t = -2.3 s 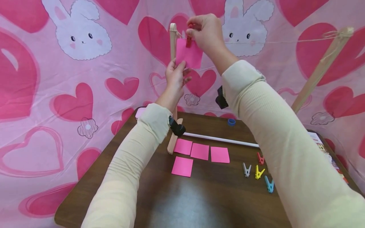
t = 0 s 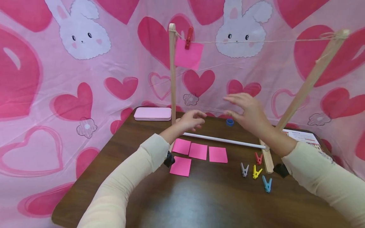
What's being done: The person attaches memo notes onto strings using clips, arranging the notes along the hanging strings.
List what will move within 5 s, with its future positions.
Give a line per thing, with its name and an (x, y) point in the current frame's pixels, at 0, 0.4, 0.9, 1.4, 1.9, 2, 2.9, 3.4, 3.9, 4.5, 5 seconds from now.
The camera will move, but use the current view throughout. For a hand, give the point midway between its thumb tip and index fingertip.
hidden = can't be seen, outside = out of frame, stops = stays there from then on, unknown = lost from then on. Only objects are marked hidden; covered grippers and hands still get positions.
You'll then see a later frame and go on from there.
pink memo note: (181, 167) (181, 167) (187, 168) (190, 171) (196, 172) (198, 172) (209, 127) (209, 110) (210, 98) (218, 72) (217, 66)
gray clothespin: (245, 170) (245, 170) (245, 170) (243, 165) (242, 158) (242, 157) (240, 140) (241, 110) (232, 85) (228, 40) (225, 34)
left hand: (206, 119) (191, 156) (186, 172) (191, 175) (193, 178) (195, 175) (206, 124) (206, 112) (207, 101) (214, 76) (213, 71)
right hand: (224, 105) (239, 150) (242, 165) (243, 168) (241, 165) (241, 165) (238, 138) (237, 107) (229, 76) (227, 26) (223, 19)

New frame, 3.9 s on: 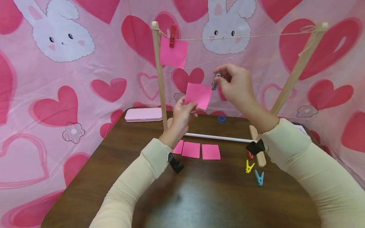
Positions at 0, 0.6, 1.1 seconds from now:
pink memo note: (198, 96) (204, 69) (203, 63)
gray clothespin: (216, 82) (210, 36) (206, 30)
left hand: (195, 99) (201, 73) (199, 68)
right hand: (215, 73) (210, 22) (206, 14)

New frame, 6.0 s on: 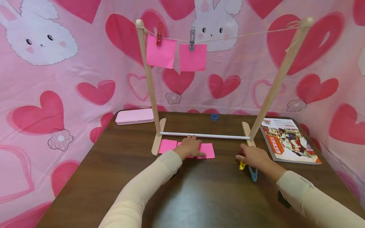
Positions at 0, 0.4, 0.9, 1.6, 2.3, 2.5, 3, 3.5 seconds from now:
pink memo note: (206, 151) (206, 151) (207, 150) (212, 134) (223, 102) (225, 94) (220, 72) (224, 64)
yellow clothespin: (242, 165) (241, 166) (243, 164) (238, 140) (236, 118) (239, 104) (241, 47) (233, 27)
left hand: (204, 151) (202, 153) (203, 151) (209, 135) (219, 101) (221, 92) (219, 76) (221, 68)
right hand: (240, 157) (241, 159) (242, 158) (238, 137) (237, 111) (241, 96) (243, 34) (233, 12)

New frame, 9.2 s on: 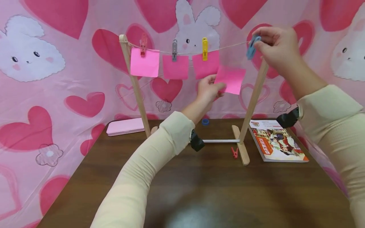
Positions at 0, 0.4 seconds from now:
pink memo note: (230, 80) (232, 68)
blue clothespin: (253, 47) (246, 35)
left hand: (225, 80) (228, 70)
right hand: (253, 37) (245, 21)

